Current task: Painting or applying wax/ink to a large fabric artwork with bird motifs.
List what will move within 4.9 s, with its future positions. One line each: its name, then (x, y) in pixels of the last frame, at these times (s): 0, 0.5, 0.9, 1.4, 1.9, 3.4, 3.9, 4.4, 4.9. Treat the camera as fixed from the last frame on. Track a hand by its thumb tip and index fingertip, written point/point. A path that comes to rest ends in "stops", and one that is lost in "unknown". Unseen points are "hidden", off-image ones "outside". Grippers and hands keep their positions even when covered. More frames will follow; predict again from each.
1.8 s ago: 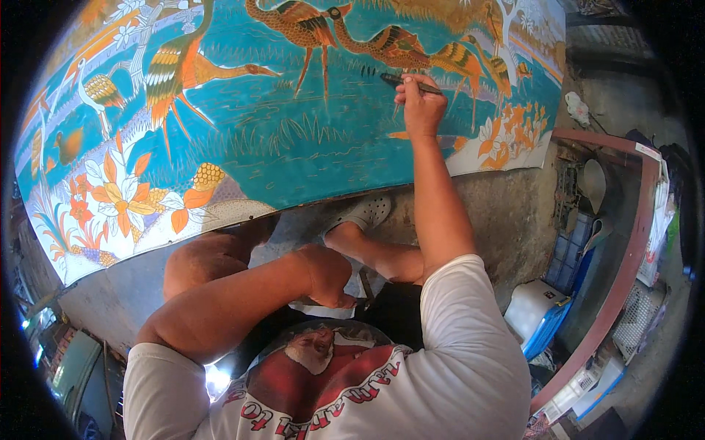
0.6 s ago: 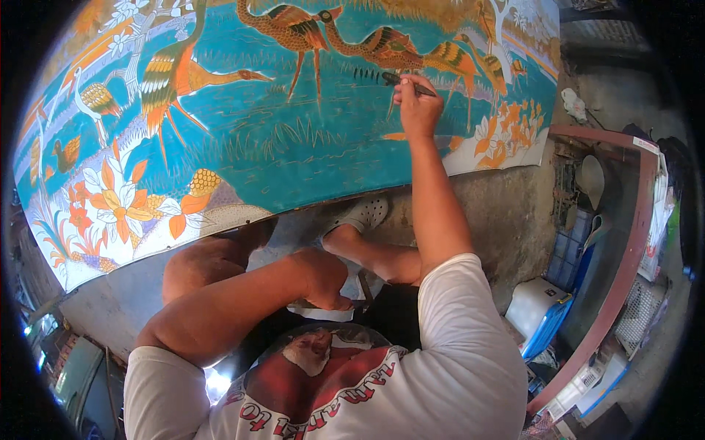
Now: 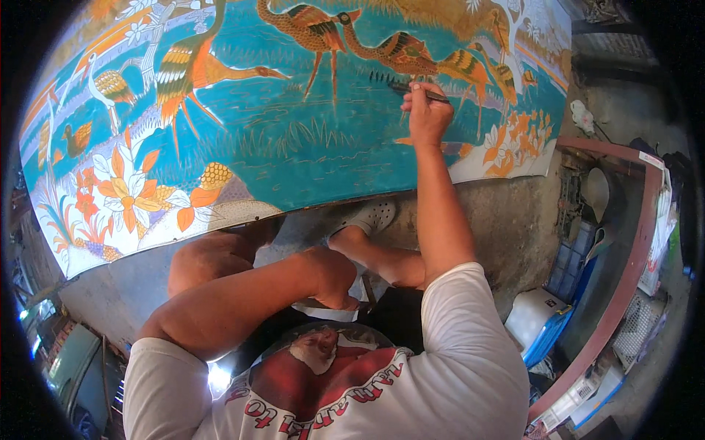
dark paintbrush: (420, 92) (398, 83) (398, 81) (389, 79) (380, 80) (365, 76) (442, 166) (481, 325) (455, 327)
left hand: (356, 310)/(327, 289) (357, 309)/(326, 290) (357, 309)/(326, 289) (358, 310)/(328, 288) (360, 311)/(329, 290) (359, 309)/(330, 288) (352, 289)/(324, 273) (320, 251)/(302, 242) (296, 240)/(283, 235)
right hand: (414, 85)/(410, 84) (394, 76)/(389, 75) (392, 76)/(388, 74) (386, 74)/(383, 72) (374, 76)/(372, 74) (363, 72)/(359, 72) (459, 171)/(446, 161) (494, 317)/(490, 313) (456, 326)/(455, 324)

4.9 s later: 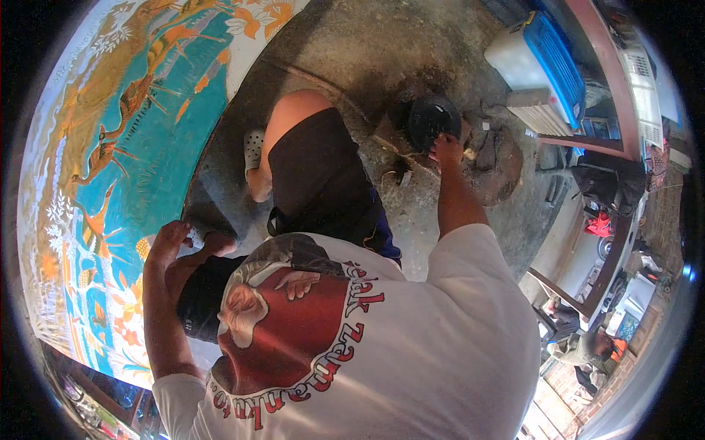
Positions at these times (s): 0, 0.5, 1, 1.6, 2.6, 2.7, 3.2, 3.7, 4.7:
dark paintbrush: (443, 136) (452, 150) (267, 21) (129, 129) (132, 128) (132, 129) (137, 136) (143, 124) (155, 116)
left hand: (190, 228)/(191, 233) (186, 231)/(186, 233) (214, 207)/(210, 210) (207, 210)/(207, 212) (210, 210)/(207, 213) (209, 211)/(207, 214) (210, 214)/(207, 218) stops
right hand: (441, 134)/(442, 134) (455, 138)/(450, 140) (290, 10)/(265, 16) (127, 128)/(127, 128) (129, 126)/(129, 126) (130, 126)/(131, 127) (134, 134)/(134, 133) (142, 121)/(142, 120) (153, 112)/(153, 112)

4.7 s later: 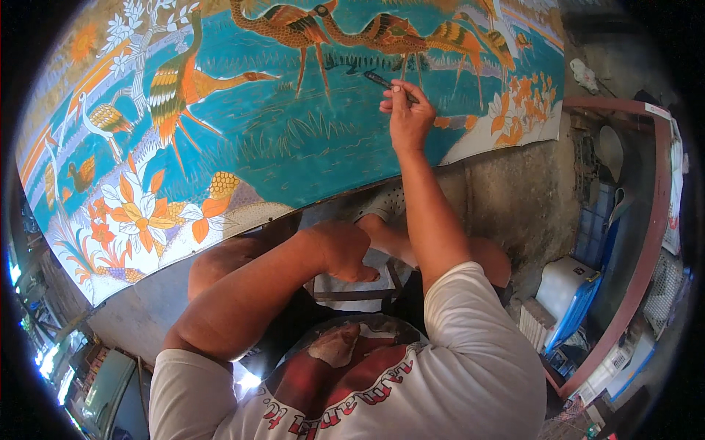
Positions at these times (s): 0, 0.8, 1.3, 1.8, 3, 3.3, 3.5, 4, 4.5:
dark paintbrush: (392, 88) (373, 83) (385, 84) (347, 71) (342, 73) (343, 81) (348, 81) (325, 74) (314, 70)
right hand: (399, 86)/(394, 82) (382, 80)/(376, 75) (399, 83)/(393, 79) (352, 71)/(348, 65) (346, 72)/(342, 68) (348, 79)/(344, 75) (348, 78)/(345, 73) (327, 73)/(324, 67) (315, 73)/(314, 67)

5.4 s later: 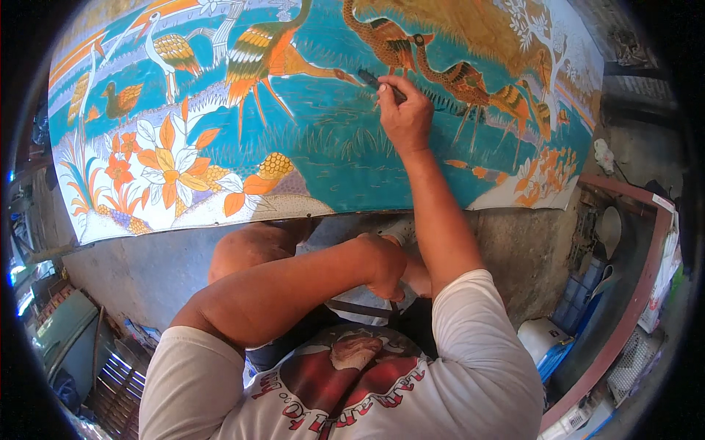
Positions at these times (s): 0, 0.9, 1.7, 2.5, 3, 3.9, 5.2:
dark paintbrush: (382, 87) (365, 78) (350, 77) (523, 318) (469, 350) (483, 358) (372, 69)
left hand: (400, 299)/(378, 276) (398, 301)/(380, 279) (400, 299)/(375, 276) (368, 259)/(338, 247) (280, 200)/(256, 195) (220, 270)/(206, 243) (215, 270)/(207, 252)
right hand: (384, 84)/(383, 79) (369, 79)/(367, 73) (353, 77)/(350, 71) (528, 323)/(526, 317) (469, 347)/(467, 345) (500, 362)/(498, 358) (372, 61)/(368, 61)

